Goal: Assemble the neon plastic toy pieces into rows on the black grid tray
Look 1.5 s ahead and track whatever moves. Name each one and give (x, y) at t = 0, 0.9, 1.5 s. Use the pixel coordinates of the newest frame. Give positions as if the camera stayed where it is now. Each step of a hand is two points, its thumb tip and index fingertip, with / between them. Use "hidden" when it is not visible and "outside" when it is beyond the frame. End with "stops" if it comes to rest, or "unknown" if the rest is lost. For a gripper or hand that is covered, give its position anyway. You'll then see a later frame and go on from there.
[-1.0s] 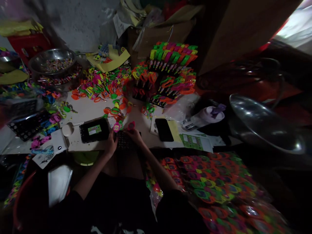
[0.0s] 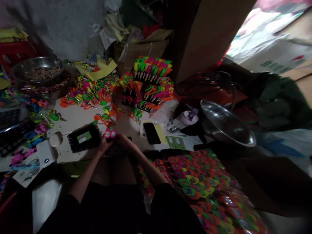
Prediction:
left hand: (113, 139)/(112, 136) (117, 144)/(115, 139) (117, 144)/(115, 138)
right hand: (114, 139)/(112, 138) (120, 138)/(119, 139) (117, 141)/(118, 142)

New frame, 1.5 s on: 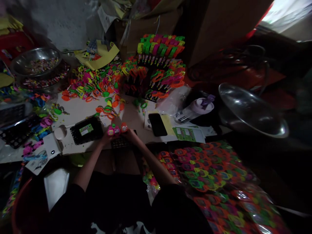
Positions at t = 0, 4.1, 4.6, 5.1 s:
green toy watch: (137, 102) (124, 128) (123, 126) (123, 125)
right hand: (119, 134)/(120, 134) (125, 133)/(124, 132) (135, 105)/(136, 108) (136, 108)/(135, 111)

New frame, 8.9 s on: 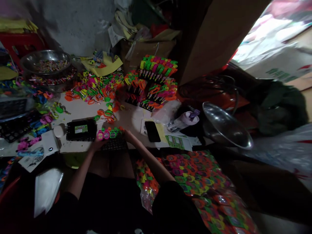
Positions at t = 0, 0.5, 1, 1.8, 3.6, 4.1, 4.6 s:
green toy watch: hidden (122, 109) (131, 130) (124, 133) stops
right hand: (119, 135)/(118, 134) (115, 117)/(116, 117) (125, 134)/(125, 135) (123, 138)/(123, 139) (125, 134)/(124, 134) (126, 135)/(126, 133) (128, 135)/(129, 135)

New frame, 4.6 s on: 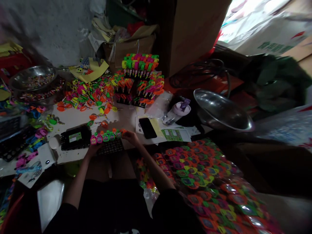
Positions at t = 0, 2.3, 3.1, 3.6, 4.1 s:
black grid tray: (110, 146) (109, 147) (111, 141) (111, 141) (109, 140)
green toy watch: (111, 136) (112, 137) (110, 129) (109, 131) (105, 130)
orange toy watch: (123, 132) (121, 132) (112, 124) (111, 125) (108, 125)
yellow toy watch: hidden (113, 110) (127, 114) (107, 147) (99, 147)
left hand: (104, 143)/(102, 138) (105, 145)/(101, 139) (105, 148)/(98, 143) (106, 154)/(103, 150) (105, 153)/(101, 148)
right hand: (121, 137)/(123, 136) (121, 138)/(119, 135) (127, 118)/(128, 119) (105, 152)/(106, 151) (102, 150)/(103, 151)

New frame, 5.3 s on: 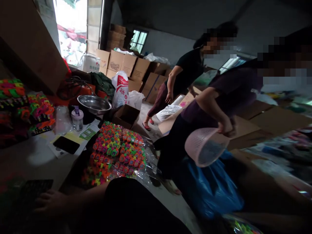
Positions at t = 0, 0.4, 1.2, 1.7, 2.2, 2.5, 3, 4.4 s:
black grid tray: (29, 198) (23, 228) (27, 232) (28, 227) (24, 231) (29, 226) (32, 222) (34, 220)
green toy watch: hidden (4, 222) (4, 233) (4, 226) (1, 227) (9, 221) (10, 219) (15, 216)
green toy watch: hidden hidden (14, 216) (15, 211) (13, 212) (19, 206) (19, 206) hidden
green toy watch: hidden hidden (22, 201) (26, 196) (22, 199) (27, 195) (28, 193) hidden
orange toy watch: hidden (17, 190) (20, 192) (23, 188) (20, 192) (26, 188) (26, 186) (32, 184)
orange toy watch: hidden hidden (33, 176) (50, 183) outside (36, 211) (24, 228) outside
left hand: (66, 176)/(68, 172) outside outside outside outside outside outside outside
right hand: (34, 220)/(31, 213) (45, 210)/(39, 210) (25, 184)/(24, 184) (51, 177)/(41, 179) outside outside outside outside

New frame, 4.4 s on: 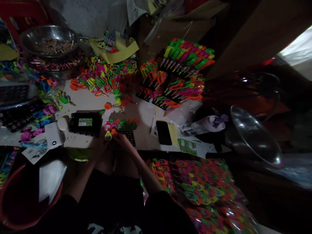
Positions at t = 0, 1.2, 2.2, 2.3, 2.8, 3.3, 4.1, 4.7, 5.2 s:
pink toy watch: (108, 127) (107, 127) (108, 126) (108, 126) (108, 128) (102, 132) (109, 131) stops
pink toy watch: (115, 126) (114, 126) (114, 126) (114, 126) (114, 127) (110, 131) (115, 130) stops
green toy watch: (121, 125) (121, 126) (119, 126) (120, 126) (120, 126) (116, 131) (121, 130) stops
green toy watch: hidden hidden (133, 126) (133, 126) (133, 125) (129, 132) (134, 130) stops
orange toy watch: (137, 122) hidden (137, 122) (137, 122) (136, 121) (134, 128) (139, 126) stops
yellow toy watch: (108, 136) (108, 137) (108, 137) (108, 137) (108, 137) (102, 142) (108, 140) stops
orange toy watch: (114, 132) (113, 133) (112, 132) (112, 132) (111, 131) (106, 137) (111, 135) stops
yellow toy watch: (118, 101) (124, 100) (121, 136) (120, 136) (115, 135) (109, 142) (113, 140) stops
orange toy watch: hidden hidden (128, 116) (128, 116) (128, 116) (128, 116) (134, 141) (122, 137) (121, 136)
left hand: (109, 140)/(107, 134) (110, 139)/(108, 135) (111, 139)/(109, 133) (110, 139)/(109, 133) (111, 141)/(111, 134) (110, 145)/(105, 139) (114, 144)/(112, 138) stops
right hand: (112, 136)/(111, 135) (123, 107)/(125, 107) (116, 141)/(115, 140) (116, 141)/(115, 140) (114, 141)/(110, 139) (134, 124)/(134, 128) (127, 143)/(126, 144) (119, 142)/(117, 142) (118, 141)/(116, 139)

